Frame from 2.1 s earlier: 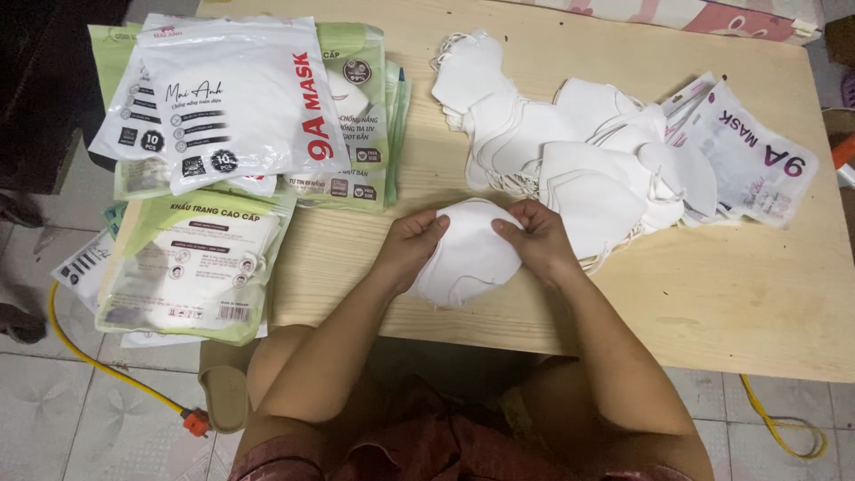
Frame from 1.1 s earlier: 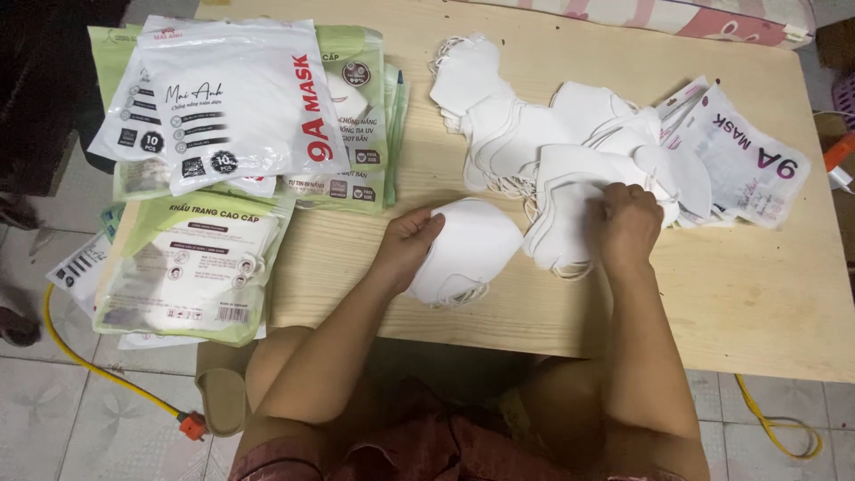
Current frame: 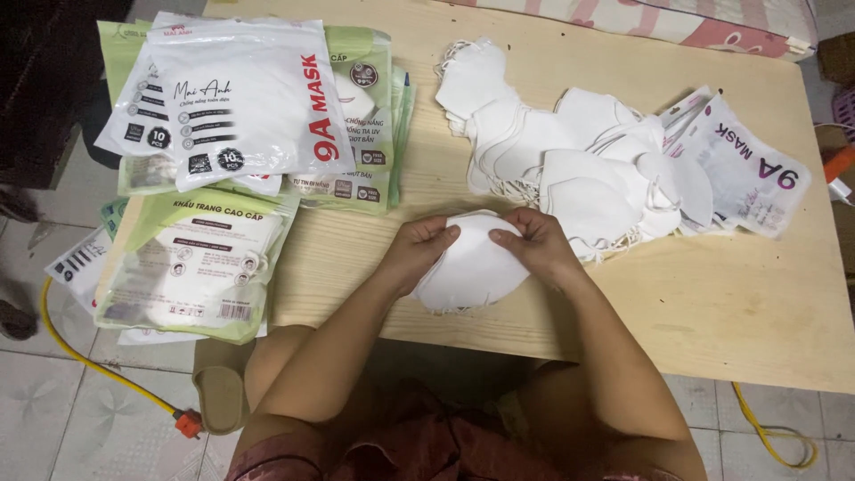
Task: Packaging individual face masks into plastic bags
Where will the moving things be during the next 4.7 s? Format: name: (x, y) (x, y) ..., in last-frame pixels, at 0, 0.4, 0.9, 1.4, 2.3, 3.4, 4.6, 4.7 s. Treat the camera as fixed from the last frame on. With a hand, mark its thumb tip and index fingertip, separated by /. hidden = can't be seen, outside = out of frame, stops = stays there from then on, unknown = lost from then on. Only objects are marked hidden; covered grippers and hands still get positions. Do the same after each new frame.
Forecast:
white folded face mask: (592, 211) (578, 220) (575, 221) (547, 220) hidden hidden hidden hidden
white folded face mask: hidden hidden hidden hidden (573, 220) (493, 248) hidden hidden
white folded face mask: hidden hidden hidden hidden hidden (592, 188) (579, 200) (579, 199)
left hand: (459, 228)/(467, 225) (451, 223)/(457, 218) (440, 224)/(446, 201) (449, 233)/(460, 221) (454, 223)/(460, 224) stops
right hand: (493, 236)/(500, 229) (574, 217)/(604, 182) (590, 216)/(605, 190) (566, 208)/(576, 195) (573, 217)/(602, 184) (510, 223)/(512, 216) (585, 194)/(612, 165) (593, 187)/(608, 165)

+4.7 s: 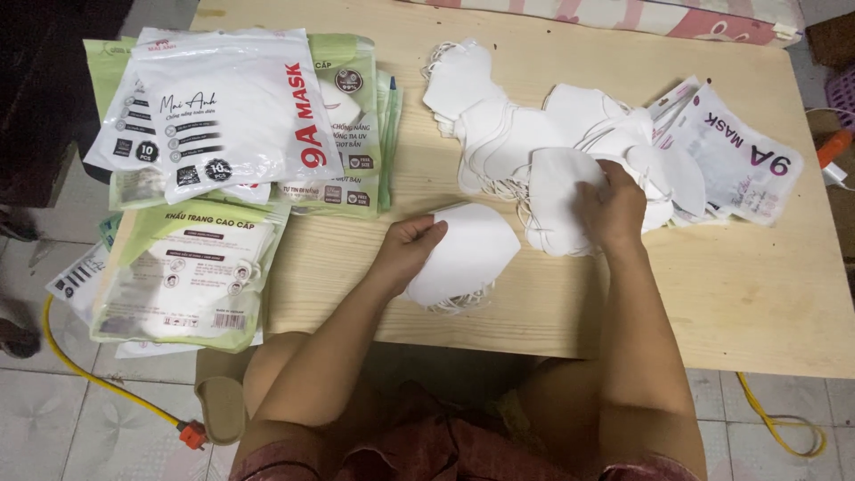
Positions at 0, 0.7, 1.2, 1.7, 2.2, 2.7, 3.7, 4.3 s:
white folded face mask: (569, 195) (554, 211) (492, 269) (476, 268) hidden hidden hidden hidden
white folded face mask: hidden hidden (583, 191) (583, 191) (575, 201) (575, 197) (484, 271) hidden
left hand: (448, 224)/(455, 224) (444, 224)/(455, 225) (455, 229)/(463, 234) (461, 240)/(466, 238) (451, 230)/(457, 231) (444, 231)/(450, 230) (470, 246)/(482, 240) (444, 218)/(456, 212)
right hand: (584, 183)/(598, 160) (609, 207)/(598, 191) (499, 239)/(495, 225) (479, 235)/(486, 214) (583, 210)/(616, 180) (592, 203)/(598, 180) (489, 251)/(498, 221) (581, 206)/(625, 171)

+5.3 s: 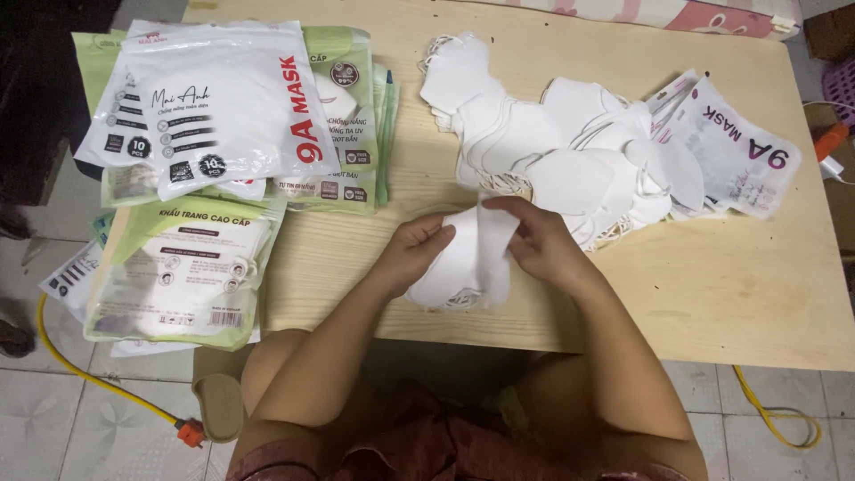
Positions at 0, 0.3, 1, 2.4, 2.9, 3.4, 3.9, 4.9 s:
stack of white face masks: (452, 262) (446, 263) (443, 248) (450, 247) (417, 214) (460, 238) (450, 237) (463, 236)
white folded face mask: (486, 251) (483, 251) (527, 208) (448, 242) hidden hidden hidden hidden
left hand: (454, 229)/(466, 221) (455, 230)/(466, 219) (428, 211)/(438, 201) (441, 217)/(449, 216) (362, 177)/(371, 158) (433, 208)/(440, 203) (437, 210)/(450, 202) (443, 209)/(454, 207)
right hand: (510, 239)/(490, 204) (507, 225)/(508, 214) (582, 223)/(567, 185) (491, 213)/(494, 216) (459, 249)/(471, 205) (574, 196)/(601, 155) (604, 177)/(606, 172) (569, 199)/(609, 166)

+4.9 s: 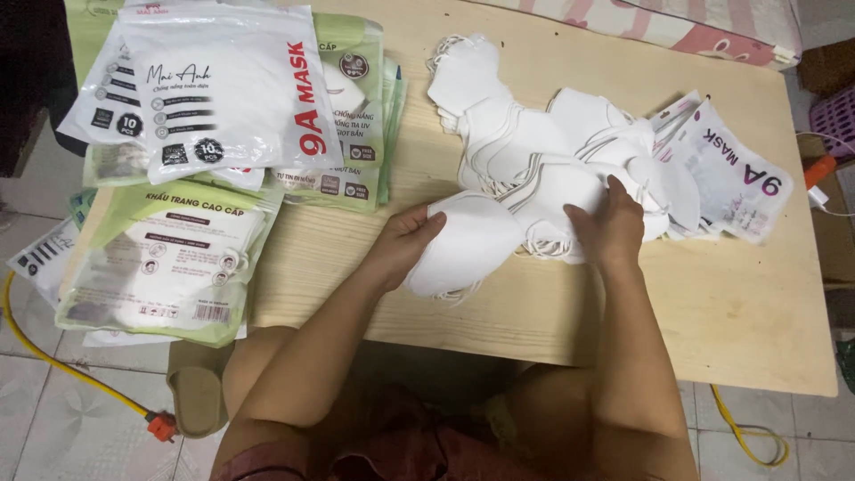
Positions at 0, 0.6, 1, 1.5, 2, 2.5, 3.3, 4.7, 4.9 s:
stack of white face masks: (464, 243) (452, 245) (442, 249) (461, 252) (460, 248) (456, 245) (446, 251) (457, 249) (454, 249)
white folded face mask: (561, 200) (556, 199) (493, 240) (467, 251) hidden hidden hidden hidden hidden
white folded face mask: hidden hidden (569, 194) (569, 194) (558, 203) (555, 203) (487, 249) hidden hidden
right hand: (570, 212)/(612, 182) (596, 187)/(610, 184) (522, 226)/(533, 216) (487, 237)/(496, 228) (566, 213)/(604, 185) (588, 199)/(595, 183) (523, 222)/(524, 215) (593, 194)/(606, 186) (622, 191)/(649, 183)

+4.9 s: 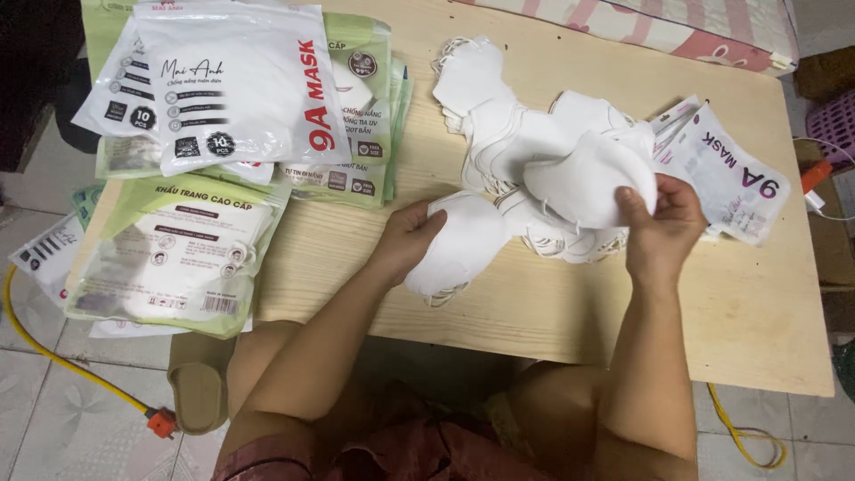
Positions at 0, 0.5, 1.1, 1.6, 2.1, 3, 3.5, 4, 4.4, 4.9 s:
stack of white face masks: (457, 244) (450, 251) (461, 248) (457, 250) (466, 243) (461, 245) (459, 248) (466, 259) (463, 273) (468, 269)
white folded face mask: (588, 188) (482, 244) (466, 245) (498, 242) (472, 241) hidden hidden hidden hidden hidden
white folded face mask: hidden (569, 187) (569, 187) (569, 187) (569, 187) (560, 199) (569, 192) (482, 258) hidden hidden
left hand: (443, 214)/(454, 206) (452, 210)/(458, 211) (446, 209)/(455, 211) (445, 208)/(454, 207) (443, 197)/(460, 197) (444, 225)/(463, 212) (443, 230)/(459, 216) (458, 228)/(458, 218) (457, 238)/(460, 213) (434, 214)/(460, 223)
right hand: (623, 189)/(649, 181) (512, 226)/(517, 208) (503, 216)/(502, 204) (540, 213)/(536, 216) (507, 209)/(515, 208) (576, 212)/(611, 183) (617, 185)/(628, 182) (503, 230)/(513, 211) (489, 289)/(487, 254) (474, 272)/(468, 255)

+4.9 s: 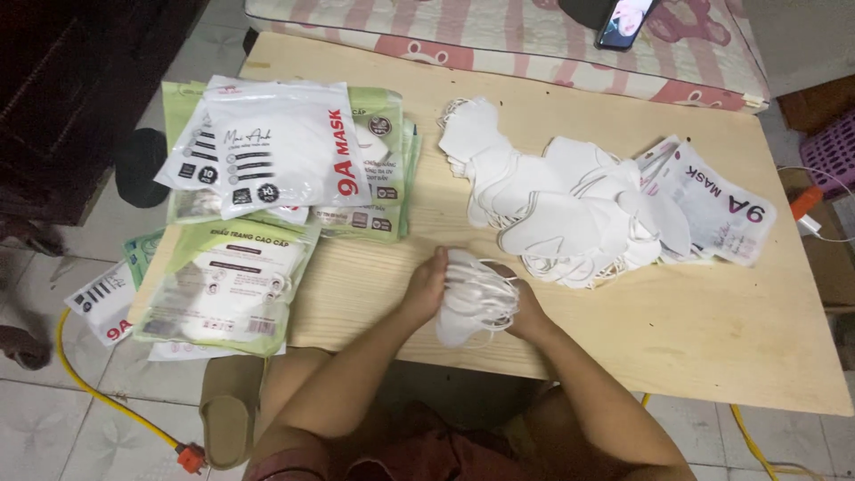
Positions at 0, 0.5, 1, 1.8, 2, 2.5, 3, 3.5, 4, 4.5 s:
stack of white face masks: (473, 295) (471, 289) (478, 289) (483, 291) (513, 237) (453, 283) (456, 288) stops
left hand: (441, 248)/(465, 256) (431, 252)/(460, 256) (427, 238)/(447, 244) (469, 287)/(467, 279) (467, 259)/(448, 231) (438, 235)/(447, 246) (445, 234)/(462, 251) stops
right hand: (478, 298)/(472, 283) (469, 286)/(464, 266) (483, 281)/(482, 258) (497, 292)/(494, 272) (529, 251)/(546, 236) (449, 320)/(461, 290) (477, 293)/(476, 270) (480, 300)/(479, 278) (475, 299)/(474, 271) (480, 291)/(476, 270)

